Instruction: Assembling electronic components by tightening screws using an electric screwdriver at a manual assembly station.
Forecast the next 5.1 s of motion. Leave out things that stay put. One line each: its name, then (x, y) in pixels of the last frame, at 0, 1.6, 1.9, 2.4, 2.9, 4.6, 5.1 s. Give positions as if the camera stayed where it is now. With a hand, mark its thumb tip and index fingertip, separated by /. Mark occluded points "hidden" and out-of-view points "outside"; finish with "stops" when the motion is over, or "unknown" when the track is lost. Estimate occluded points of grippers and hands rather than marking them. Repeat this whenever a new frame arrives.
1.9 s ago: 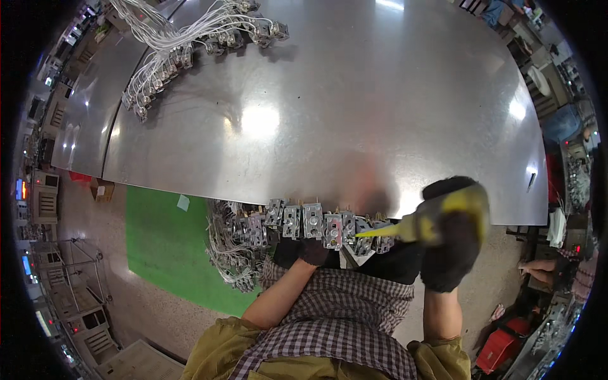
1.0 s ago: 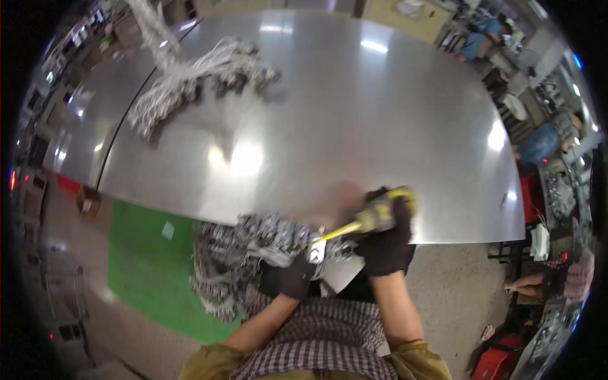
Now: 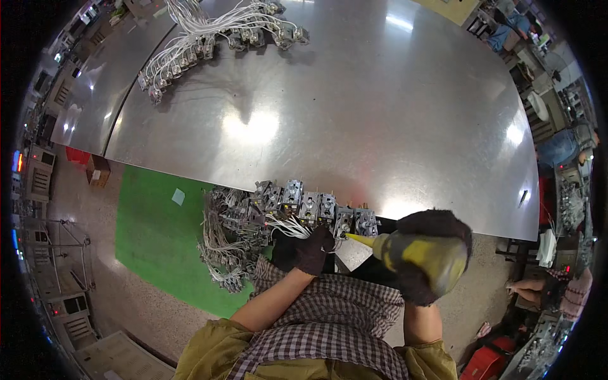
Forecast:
yellow squeeze bottle with nozzle: (418, 255) (444, 210) (368, 177) (442, 221) (431, 227) (513, 188) (513, 188)
bundle of metal components with white wires: (309, 213) (290, 222) (286, 222) (280, 227) (280, 224) (227, 288) (233, 274)
left hand: (327, 227)/(325, 234) (316, 233)/(311, 223) (300, 225)/(309, 213) (322, 230)/(317, 226) (319, 231)/(319, 226) (223, 288)/(216, 290) (246, 278)/(245, 276)
right hand: (393, 264)/(401, 231) (466, 202)/(451, 187) (389, 164)/(377, 158) (450, 220)/(444, 199) (433, 229)/(436, 199) (509, 155)/(497, 149) (303, 28)/outside

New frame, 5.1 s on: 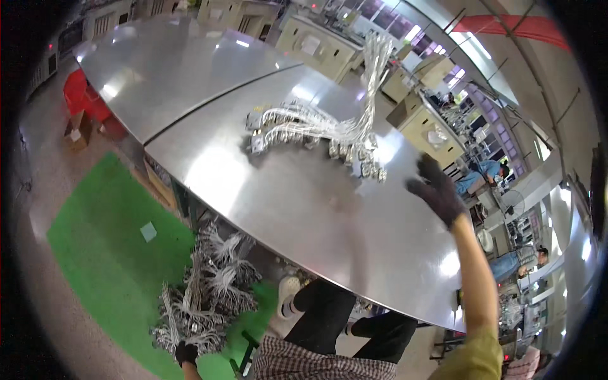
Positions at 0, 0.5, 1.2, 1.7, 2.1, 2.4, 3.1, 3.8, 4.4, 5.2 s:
bundle of metal components with white wires: (342, 135) (343, 142) (369, 178) (443, 283) (447, 282) (390, 267) (396, 283) (395, 282) (399, 277) (388, 283)
bundle of metal components with white wires: (290, 125) (290, 125) (313, 187) (335, 159) (348, 156) stops
left hand: (194, 343)/(192, 341) (198, 256)/(199, 246) (352, 128)/(351, 123) (358, 87)/(360, 94) (431, 237)/(437, 221) (352, 337)/(348, 336) (399, 268)/(406, 227) (385, 260)/(377, 245) (402, 260)/(403, 239) (384, 264)/(387, 241)
right hand: (409, 188)/(424, 161) (357, 135)/(371, 127) (399, 189)/(406, 176) (497, 263)/(488, 266) (485, 260)/(472, 266) (379, 327)/(382, 315) (409, 263)/(422, 235) (399, 269)/(405, 237) (414, 260)/(425, 240) (390, 266)/(398, 242)

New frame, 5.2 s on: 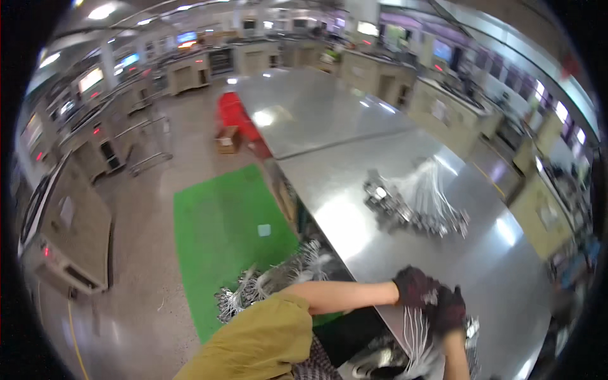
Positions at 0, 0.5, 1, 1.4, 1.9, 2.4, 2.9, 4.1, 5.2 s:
bundle of metal components with white wires: (426, 332) (435, 331) (433, 330) (435, 331) (433, 325) (437, 332) (435, 330) (435, 319) (407, 313)
left hand: (419, 302)/(430, 281) (443, 318)/(469, 293) (449, 312)/(459, 299) (449, 312)/(456, 299) (449, 310)/(465, 292) (454, 334)/(474, 319) (452, 336)/(475, 326) (385, 355)/(395, 348) (402, 348)/(409, 353)
right hand: (424, 305)/(438, 284) (456, 321)/(472, 302) (456, 329)/(472, 308) (456, 319)/(472, 299) (452, 319)/(474, 302) (453, 353)/(477, 345) (453, 347)/(471, 339) (455, 344)/(471, 337) (397, 297)/(405, 271)

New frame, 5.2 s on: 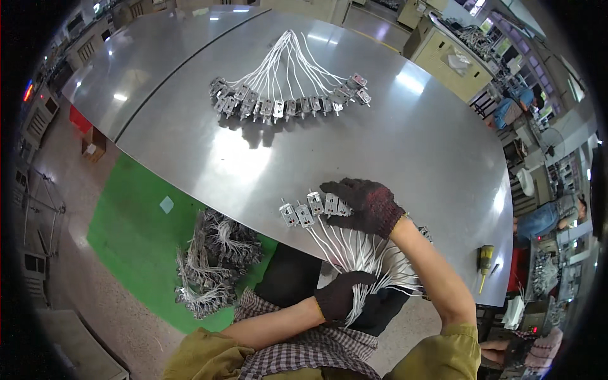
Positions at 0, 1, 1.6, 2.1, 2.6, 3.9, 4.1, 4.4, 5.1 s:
yellow squeeze bottle with nozzle: (485, 260) (487, 262) (456, 219) (342, 193) (340, 194) (365, 184) (381, 185) (383, 187) (400, 191)
bundle of metal components with white wires: (356, 237) (377, 242) (360, 237) (349, 233) (350, 235) (352, 236) (356, 237) stops
left hand: (370, 279)/(382, 282) (367, 280)/(368, 287) (375, 285)/(381, 293) (379, 289)/(381, 297) (380, 288)/(384, 296) (380, 285)/(379, 300) (379, 285)/(383, 298) (378, 293)/(384, 300) (376, 292)/(381, 299)
right hand: (334, 223)/(329, 186) (479, 257)/(490, 254) (494, 221)/(474, 182) (353, 188)/(356, 165) (343, 193)/(358, 164) (377, 181)/(379, 160) (396, 183)/(393, 160) (400, 184)/(398, 163) (411, 189)/(412, 168)

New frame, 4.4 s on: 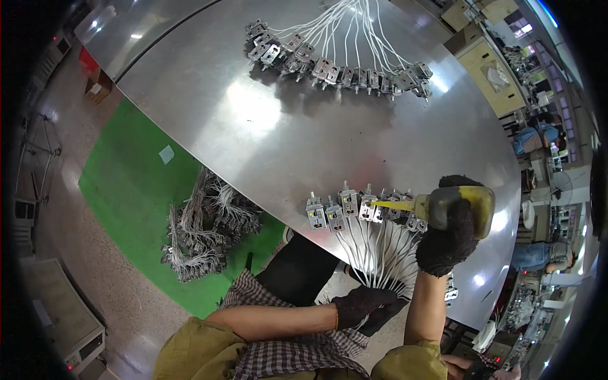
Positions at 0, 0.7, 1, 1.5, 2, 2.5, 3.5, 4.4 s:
yellow squeeze bottle with nozzle: (452, 210) (459, 215) (472, 212) (479, 214) (483, 222) (487, 230) (490, 241) (491, 261)
left hand: (389, 301)/(392, 309) (387, 299)/(389, 306) (386, 297)/(386, 310) (385, 299)/(387, 306) (386, 309)/(387, 314) (382, 291)/(383, 307) (380, 292)/(378, 311) (376, 291)/(377, 307)
right hand: (465, 209)/(462, 181) (468, 213)/(469, 189) (481, 210)/(481, 191) (486, 209)/(485, 194) (494, 222)/(492, 202) (495, 229)/(496, 211) (499, 239)/(499, 223) (498, 260)/(500, 246)

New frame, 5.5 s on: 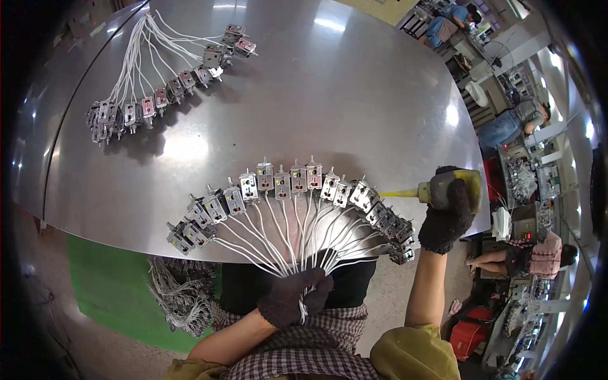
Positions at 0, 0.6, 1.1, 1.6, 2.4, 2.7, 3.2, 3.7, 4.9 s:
yellow squeeze bottle with nozzle: (448, 192) (455, 206) (464, 217) (463, 222) (473, 238) (469, 242) (467, 251) (467, 267) (484, 275)
bundle of metal components with white wires: (293, 211) (295, 211) (298, 210) (299, 212) (305, 213) (305, 213) (310, 212) (314, 213) (340, 263)
left hand: (317, 273)/(325, 284) (315, 275)/(330, 271) (314, 271)/(321, 282) (313, 271)/(324, 277) (314, 270)/(314, 286) (311, 270)/(310, 286) (312, 270)/(315, 284) (309, 268)/(315, 282) (345, 287)/(348, 271)
right hand: (459, 188)/(456, 169) (461, 204)/(462, 185) (469, 215)/(469, 196) (469, 222)/(469, 202) (479, 235)/(481, 220) (476, 241)/(478, 223) (472, 250)/(476, 234) (473, 267)/(476, 252) (504, 268)/(492, 256)

